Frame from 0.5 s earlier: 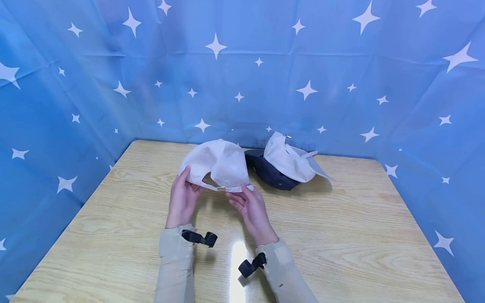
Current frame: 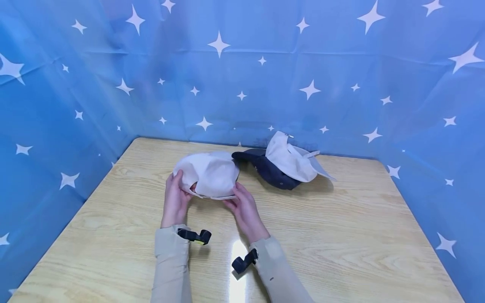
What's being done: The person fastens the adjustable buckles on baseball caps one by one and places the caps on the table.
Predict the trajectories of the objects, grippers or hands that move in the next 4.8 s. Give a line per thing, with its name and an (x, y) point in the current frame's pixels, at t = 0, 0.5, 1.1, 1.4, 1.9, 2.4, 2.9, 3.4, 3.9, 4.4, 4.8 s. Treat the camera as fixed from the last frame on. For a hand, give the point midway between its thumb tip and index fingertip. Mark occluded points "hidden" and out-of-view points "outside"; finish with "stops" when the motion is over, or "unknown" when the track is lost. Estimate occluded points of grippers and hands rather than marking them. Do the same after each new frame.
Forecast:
white baseball cap with black lettering: (208, 173) (201, 172) (201, 171) (200, 170) (197, 172) (198, 173) (197, 174) (192, 174) stops
left hand: (187, 170) (184, 173) (180, 174) (176, 176) (179, 175) (179, 176) (177, 175) (170, 174) (189, 164) (228, 167) (233, 168)
right hand: (238, 184) (233, 182) (233, 182) (233, 182) (231, 183) (230, 183) (230, 184) (240, 184) (247, 187) (274, 177) (315, 169)

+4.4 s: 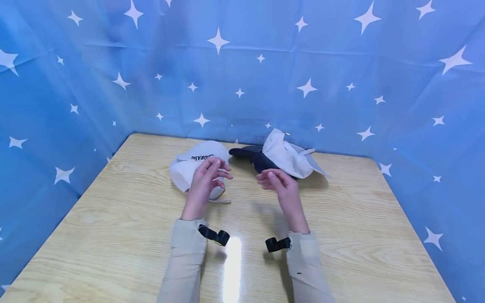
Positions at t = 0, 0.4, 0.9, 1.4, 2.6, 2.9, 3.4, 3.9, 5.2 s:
white baseball cap with metal buckle: (290, 156) (290, 156) (289, 157) (290, 157) (290, 157) (296, 151) (277, 147) (251, 155) (225, 156)
left hand: (227, 163) (232, 165) (231, 169) (234, 171) (243, 177) (246, 177) (247, 172) (239, 169) (215, 166)
right hand: (273, 173) (312, 165) (321, 171) (314, 175) (313, 176) (317, 174) (312, 171) (289, 181) (277, 178)

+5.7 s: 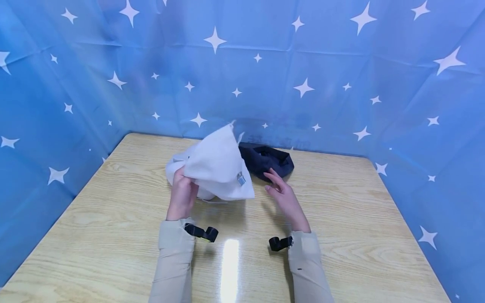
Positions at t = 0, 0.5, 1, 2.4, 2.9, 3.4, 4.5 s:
white baseball cap with metal buckle: (219, 165) (229, 182) (230, 195) (250, 199) (256, 194) stops
left hand: (207, 169) (217, 175) (216, 182) (244, 181) (251, 184) (253, 185) (260, 187)
right hand: (271, 180) (280, 174) (279, 176) (285, 184) (282, 184) stops

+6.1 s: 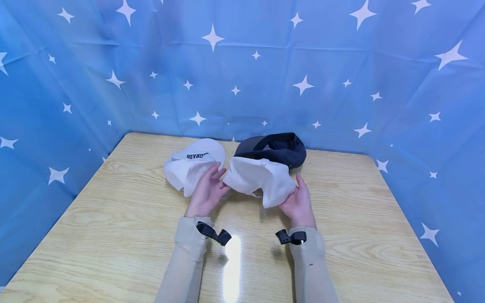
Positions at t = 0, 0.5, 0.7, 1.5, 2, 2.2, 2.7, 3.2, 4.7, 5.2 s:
white baseball cap with metal buckle: (261, 179) (260, 178) (260, 175) (258, 164) (256, 162) (259, 162) (266, 161) (265, 157) (264, 162) (258, 159)
left hand: (224, 164) (222, 164) (219, 163) (215, 162) (224, 164) (232, 163) (244, 160) (259, 171) (282, 214) (271, 198)
right hand: (296, 174) (300, 170) (301, 169) (296, 170) (292, 175) (292, 177) (288, 176) (289, 178) (285, 177) (283, 179)

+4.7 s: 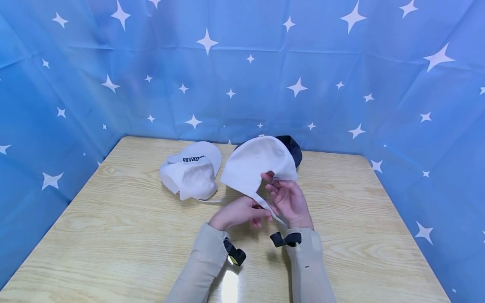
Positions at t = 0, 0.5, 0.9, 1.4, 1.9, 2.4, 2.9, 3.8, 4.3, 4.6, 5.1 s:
white baseball cap with metal buckle: (259, 163) (254, 160) (250, 157) (250, 157) (250, 157) (250, 157) (250, 157) stops
left hand: (278, 215) (266, 199) (258, 184) (261, 185) (260, 185) (260, 185) (260, 184) (258, 181) (249, 174) (247, 172) (246, 169)

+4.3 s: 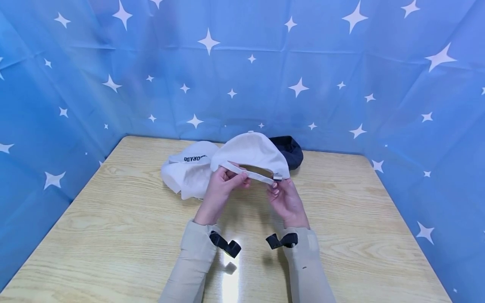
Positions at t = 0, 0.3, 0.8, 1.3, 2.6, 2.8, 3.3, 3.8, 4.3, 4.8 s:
left hand: (250, 174) (248, 172) (247, 168) (250, 171) (257, 174) (258, 175) (260, 177) (261, 178) (260, 174) (256, 169)
right hand: (283, 178) (281, 179) (278, 176) (277, 175) (274, 175) (273, 175) (271, 176) (269, 177) (278, 175) (276, 179)

